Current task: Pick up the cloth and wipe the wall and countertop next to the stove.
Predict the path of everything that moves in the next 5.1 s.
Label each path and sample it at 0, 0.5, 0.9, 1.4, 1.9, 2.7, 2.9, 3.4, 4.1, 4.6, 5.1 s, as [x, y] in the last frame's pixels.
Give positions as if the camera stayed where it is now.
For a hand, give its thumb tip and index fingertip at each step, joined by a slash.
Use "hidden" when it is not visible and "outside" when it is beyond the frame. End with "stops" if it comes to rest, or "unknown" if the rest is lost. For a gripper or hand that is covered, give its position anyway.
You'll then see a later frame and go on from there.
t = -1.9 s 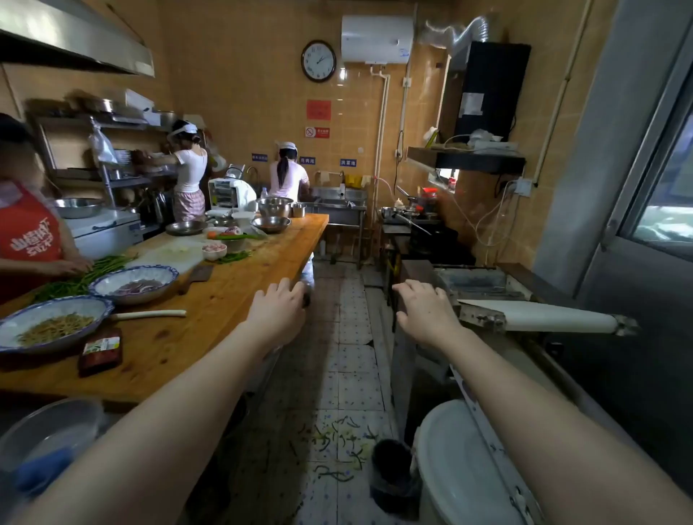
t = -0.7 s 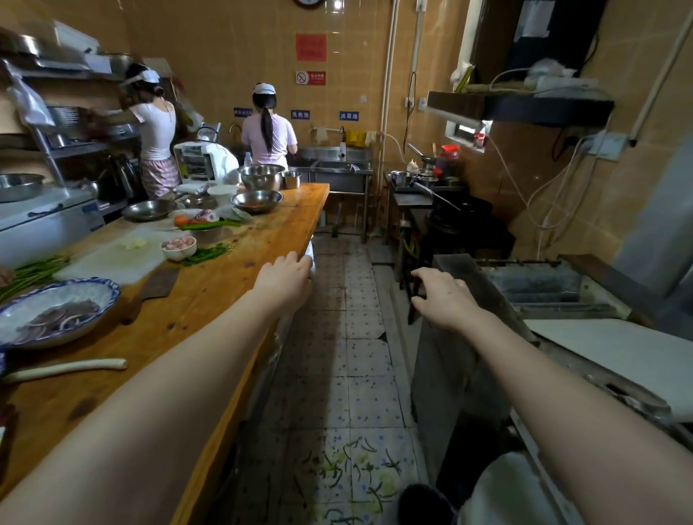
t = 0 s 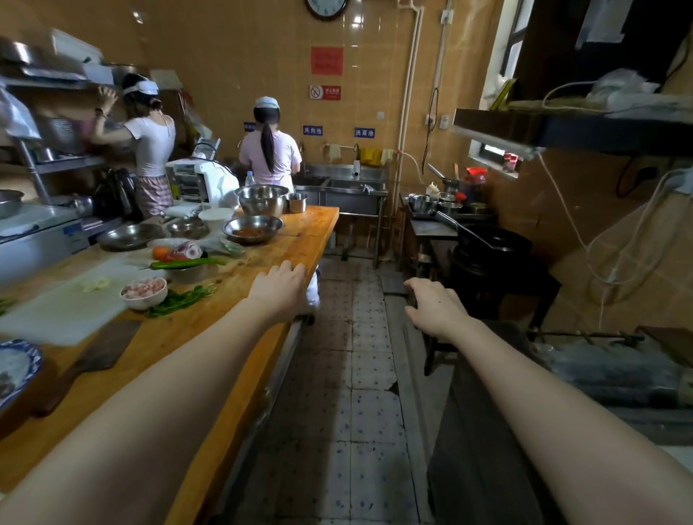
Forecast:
gray cloth: [368, 189] [368, 189] [368, 189] [368, 189] [368, 189] [368, 189] [368, 189] [368, 189] [363, 188] [365, 184] [394, 171]
left hand: [304, 289]/[301, 270] [336, 233]/[335, 222] [354, 199]/[351, 194] [350, 172]/[349, 169] [346, 163]/[345, 162] [355, 162]/[354, 161] [355, 165]/[354, 164] [349, 172]/[350, 172] [348, 182]/[348, 183] [352, 181]/[353, 182] [381, 170]/[383, 170]
right hand: [408, 302]/[405, 278] [408, 252]/[407, 239] [394, 208]/[394, 200] [381, 173]/[380, 168] [373, 170]/[372, 166] [382, 167]/[381, 164] [380, 168]/[379, 167] [370, 178]/[369, 176] [363, 190]/[363, 187] [369, 184]/[367, 183] [395, 169]/[395, 167]

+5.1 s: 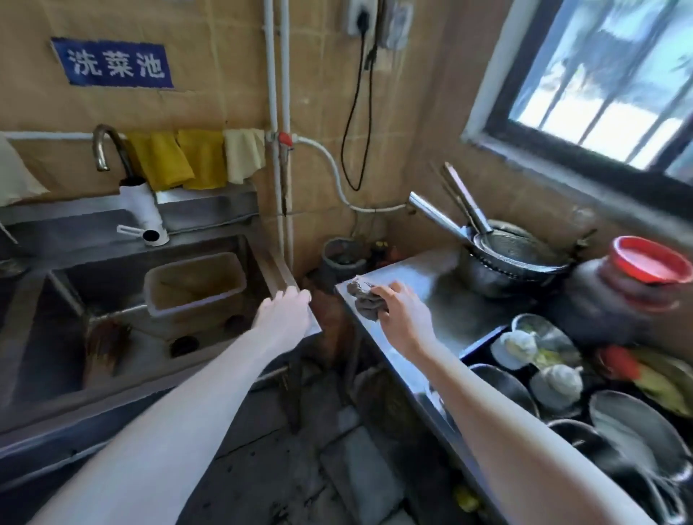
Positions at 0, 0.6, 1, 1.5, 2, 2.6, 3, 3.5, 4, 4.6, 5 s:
gray cloth: [367, 299] outside outside outside outside outside outside outside outside outside outside
left hand: [305, 306]/[308, 293] [567, 360]/[562, 338] outside outside outside outside outside outside outside outside outside
right hand: [385, 307]/[372, 286] outside outside outside outside outside outside outside outside outside outside

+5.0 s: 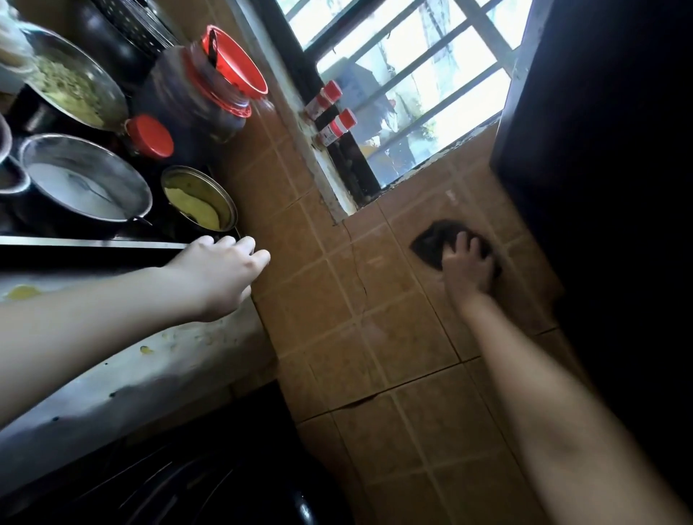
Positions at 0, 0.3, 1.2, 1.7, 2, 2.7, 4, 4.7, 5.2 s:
gray cloth: [446, 246] [426, 268] [466, 292] [438, 405] [441, 353] [423, 380] [465, 463] [519, 449] [456, 485]
left hand: [258, 271]/[264, 256] [274, 281]/[280, 266] [304, 329]/[317, 316] [295, 309]/[302, 298] [296, 297]/[306, 290] [305, 358]/[313, 344] [366, 465]/[371, 433] [399, 490]/[402, 457] [346, 455]/[346, 425]
right hand: [449, 266]/[449, 251] [429, 281]/[424, 261] [478, 317]/[469, 288] [440, 432]/[428, 405] [445, 376]/[441, 344] [426, 403]/[422, 371] [476, 494]/[458, 456] [522, 491]/[521, 448] [469, 505]/[447, 473]

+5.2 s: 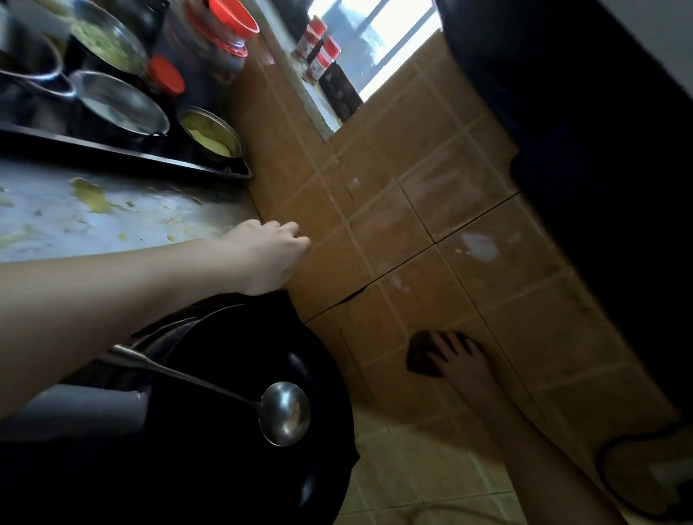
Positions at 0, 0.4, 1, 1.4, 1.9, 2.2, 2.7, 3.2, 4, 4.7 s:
gray cloth: [434, 353] [457, 212] [361, 279] [421, 148] [351, 228] [393, 236] [450, 269] [430, 329] [351, 258] [250, 402]
left hand: [298, 257]/[302, 245] [249, 205]/[257, 197] [205, 178]/[215, 173] [197, 151]/[207, 148] [204, 160]/[214, 156] [225, 175]/[234, 172] [271, 209]/[279, 200] [252, 218]/[255, 205] [147, 147]/[165, 147] [114, 229]/[142, 230]
right hand: [445, 367]/[427, 345] [467, 241]/[458, 208] [370, 286]/[360, 276] [424, 171]/[424, 147] [358, 240]/[348, 227] [404, 252]/[395, 231] [457, 297]/[455, 266] [437, 353]/[435, 324] [371, 293]/[363, 262] [239, 481]/[269, 420]

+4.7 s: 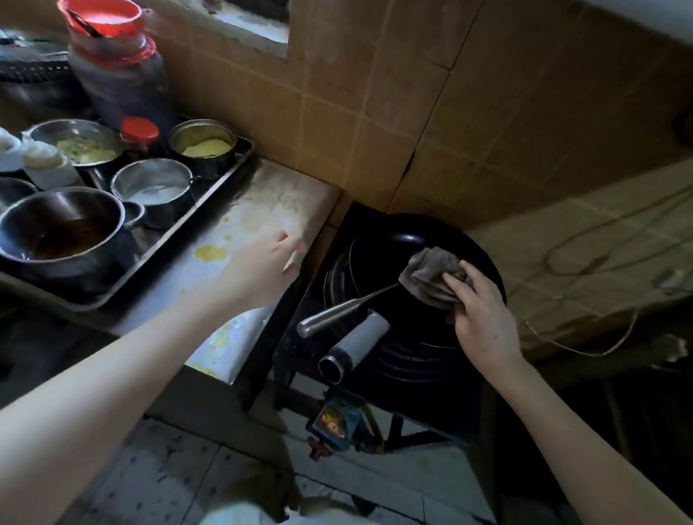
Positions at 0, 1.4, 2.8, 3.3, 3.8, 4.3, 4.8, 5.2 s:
gray cloth: [432, 276] [587, 469] [547, 430] [494, 419] [463, 409] [456, 390] [435, 372] [452, 374]
left hand: [297, 258]/[302, 246] [507, 369]/[509, 358] [544, 419]/[539, 414] [478, 404]/[478, 397] [444, 399]/[444, 394] [428, 395]/[428, 389] [426, 400]/[422, 392] [427, 403]/[423, 394]
right hand: [460, 308]/[450, 275] [604, 502]/[597, 469] [558, 436]/[547, 419] [505, 428]/[497, 414] [470, 417]/[465, 405] [463, 397]/[460, 385] [430, 378]/[427, 370] [454, 382]/[450, 372]

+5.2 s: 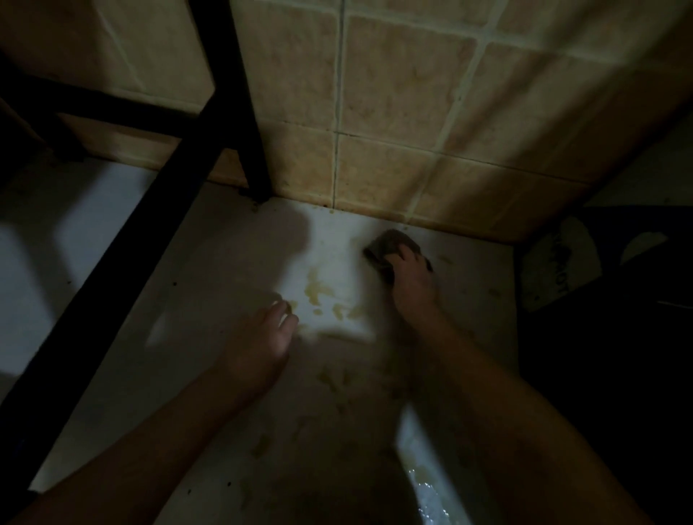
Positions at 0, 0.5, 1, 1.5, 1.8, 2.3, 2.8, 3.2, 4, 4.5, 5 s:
gray cloth: [392, 252] [460, 276] [327, 262] [456, 295] [458, 302] [303, 297] [390, 322] [450, 364] [298, 388] [451, 430] [329, 416]
left hand: [298, 331]/[300, 311] [299, 337]/[303, 314] [252, 334]/[259, 308] [282, 331]/[289, 303] [266, 349]/[276, 325] [230, 380]/[240, 345] [232, 403]/[245, 374] [241, 412]/[247, 389] [199, 446]/[215, 410] [241, 458]/[257, 422] [194, 506]/[219, 455]
right hand: [399, 271]/[390, 249] [455, 297]/[450, 274] [325, 284]/[310, 269] [455, 318]/[450, 298] [448, 320]/[444, 300] [295, 320]/[284, 314] [390, 352]/[383, 338] [441, 388]/[438, 364] [301, 421]/[285, 399] [445, 469]/[436, 429] [323, 453]/[307, 424]

